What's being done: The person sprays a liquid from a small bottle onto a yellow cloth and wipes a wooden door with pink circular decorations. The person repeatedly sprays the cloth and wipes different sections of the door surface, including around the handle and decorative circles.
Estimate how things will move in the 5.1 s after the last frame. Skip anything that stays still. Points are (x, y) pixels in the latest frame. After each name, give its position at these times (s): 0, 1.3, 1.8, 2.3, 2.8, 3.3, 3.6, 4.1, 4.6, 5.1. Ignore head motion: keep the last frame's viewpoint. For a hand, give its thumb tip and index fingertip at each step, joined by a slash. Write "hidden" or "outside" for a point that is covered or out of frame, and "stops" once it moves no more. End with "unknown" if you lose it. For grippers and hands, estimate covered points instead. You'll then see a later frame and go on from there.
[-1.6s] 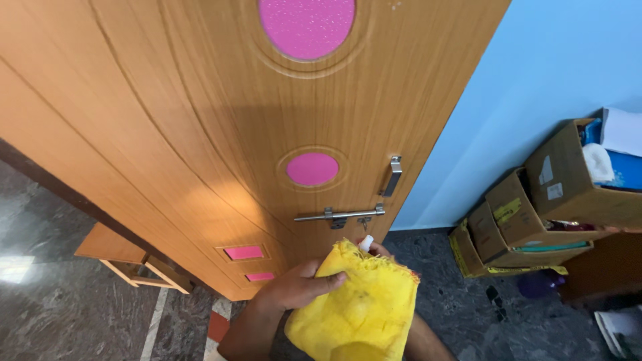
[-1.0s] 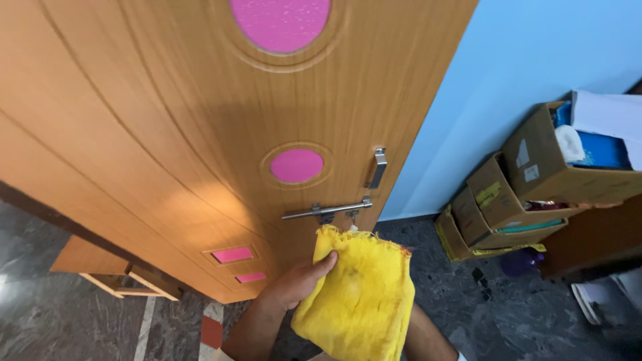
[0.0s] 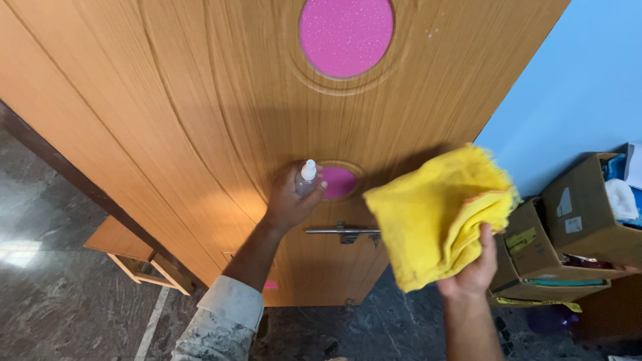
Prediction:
yellow cloth: (439, 216) (421, 57) (419, 58) (420, 54) outside outside outside (397, 103) (426, 4) outside
small clear spray bottle with white nozzle: (306, 180) (313, 169) (343, 153) (346, 147) (346, 150) (348, 149) (348, 154) (336, 115) (330, 115) (327, 123)
left hand: (324, 183)/(315, 167) (328, 172)/(318, 155) (353, 159)/(343, 142) (358, 153)/(344, 141) (356, 157)/(345, 140) (358, 154)/(344, 143) (358, 157)/(344, 145) (354, 116)/(339, 91) (348, 117)/(332, 99) (344, 128)/(327, 107)
right hand: (487, 226)/(467, 194) (379, 97)/(405, 58) (377, 97)/(402, 58) (380, 94)/(402, 54) outside outside outside (374, 128)/(388, 102) (402, 35)/outside outside

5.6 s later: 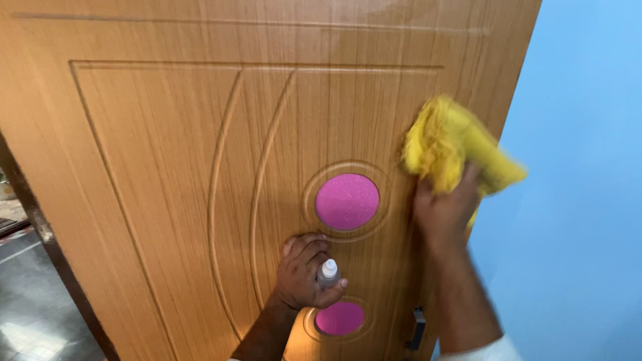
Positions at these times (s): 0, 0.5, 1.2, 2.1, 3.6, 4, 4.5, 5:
yellow cloth: (453, 148) (436, 152) (409, 217) (412, 219) (416, 212) (417, 219) (415, 218) (414, 196)
small clear spray bottle with white nozzle: (327, 276) (328, 278) (329, 280) (388, 89) outside outside outside (350, 205)
left hand: (344, 279)/(328, 263) (345, 280)/(328, 263) (343, 291)/(317, 244) (403, 100)/(414, 23) outside outside outside (369, 215)/(370, 161)
right hand: (427, 178)/(449, 156) (414, 180)/(426, 156) (390, 246)/(400, 219) (390, 239)/(406, 212) (393, 232)/(410, 210) (391, 237)/(409, 213) (389, 240)/(407, 215) (432, 184)/(415, 160)

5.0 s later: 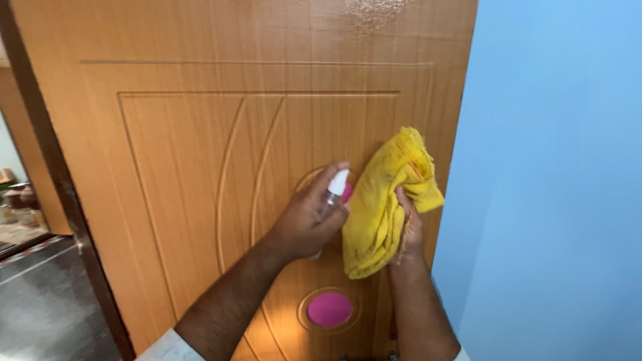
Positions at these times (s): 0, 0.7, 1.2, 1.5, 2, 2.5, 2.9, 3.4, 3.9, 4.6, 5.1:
yellow cloth: (389, 201) (422, 173) (429, 10) (424, 3) outside outside outside outside outside (272, 24) outside
small clear spray bottle with white nozzle: (330, 201) (313, 217) (302, 221) (273, 199) (270, 201) (263, 204) (259, 203) (261, 205) (255, 210) (258, 205) (252, 203)
left hand: (345, 209)/(347, 166) (332, 223)/(305, 178) (319, 228)/(304, 193) (291, 204)/(278, 176) (288, 204)/(276, 173) (280, 209)/(270, 178) (277, 208)/(265, 177) (278, 208)/(268, 178) (272, 211)/(260, 181) (275, 207)/(262, 175) (269, 206)/(258, 175)
right hand: (403, 189)/(390, 170) (441, 158)/(432, 135) (406, 50)/(416, 14) (400, 34)/outside (235, 37)/outside outside outside outside outside (256, 82)/(231, 26) outside

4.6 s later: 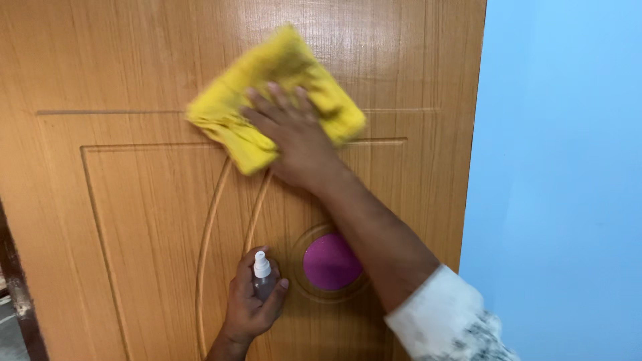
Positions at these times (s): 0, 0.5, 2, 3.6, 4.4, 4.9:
yellow cloth: (276, 98) (407, 14) (418, 102) outside outside (201, 213)
small clear spray bottle with white nozzle: (263, 281) (256, 280) (257, 284) (126, 321) (125, 308) (101, 347)
left hand: (282, 281)/(266, 247) (275, 281)/(262, 247) (275, 284)/(265, 259) (147, 321)/(139, 292) (149, 309)/(129, 277) (121, 342)/(91, 284)
right hand: (260, 153)/(235, 103) (409, 41)/outside (422, 128)/(418, 100) outside (7, 183)/outside (187, 226)/(193, 195)

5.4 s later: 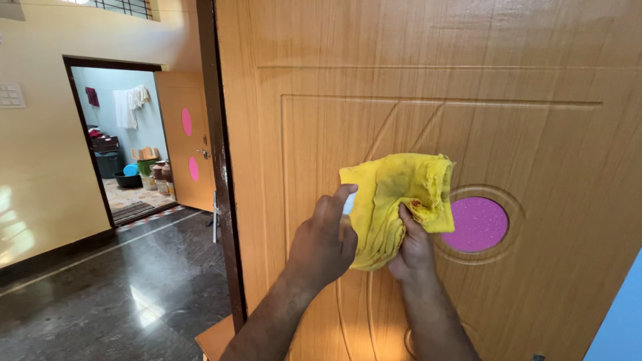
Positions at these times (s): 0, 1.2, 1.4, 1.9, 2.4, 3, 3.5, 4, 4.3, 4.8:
yellow cloth: (396, 206) (399, 207) (402, 207) (447, 24) (264, 51) (504, 43) (246, 2) outside (244, 104) (269, 48)
small clear spray bottle with white nozzle: (345, 216) (347, 216) (350, 216) (327, 238) (324, 240) (321, 249) (321, 255) (324, 259) (318, 255) (320, 256)
left hand: (347, 228)/(349, 189) (346, 229)/(359, 190) (347, 230)/(354, 190) (340, 244)/(324, 205) (337, 248)/(325, 208) (335, 256)/(325, 217) (335, 261)/(324, 233) (337, 263)/(325, 235) (331, 259)/(325, 237) (332, 260)/(328, 239)
right hand: (403, 205)/(389, 190) (411, 208)/(394, 196) (412, 208)/(396, 195) (405, 52)/(432, 9) (255, 100)/(241, 61) (491, 57)/(505, 37) (244, 43)/(221, 4) (226, 12)/outside (248, 140)/(223, 114) unknown

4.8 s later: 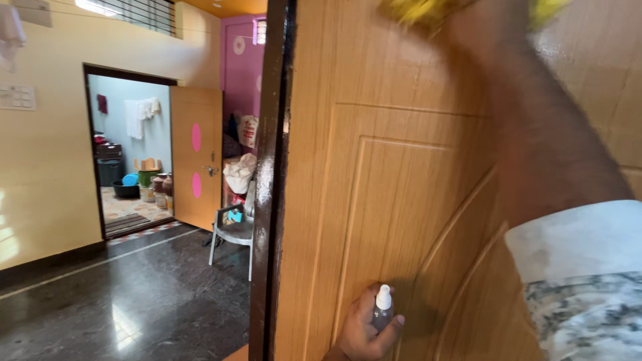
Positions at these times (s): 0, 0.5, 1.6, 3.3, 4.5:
yellow cloth: (346, 80) (386, 14) (517, 114) outside (489, 154)
small clear spray bottle with white nozzle: (381, 313) (383, 314) (383, 323) (372, 322) (381, 307)
left hand: (397, 320)/(390, 292) (398, 318)/(389, 290) (400, 326)/(391, 299) (392, 324)/(381, 300) (399, 311)/(382, 280)

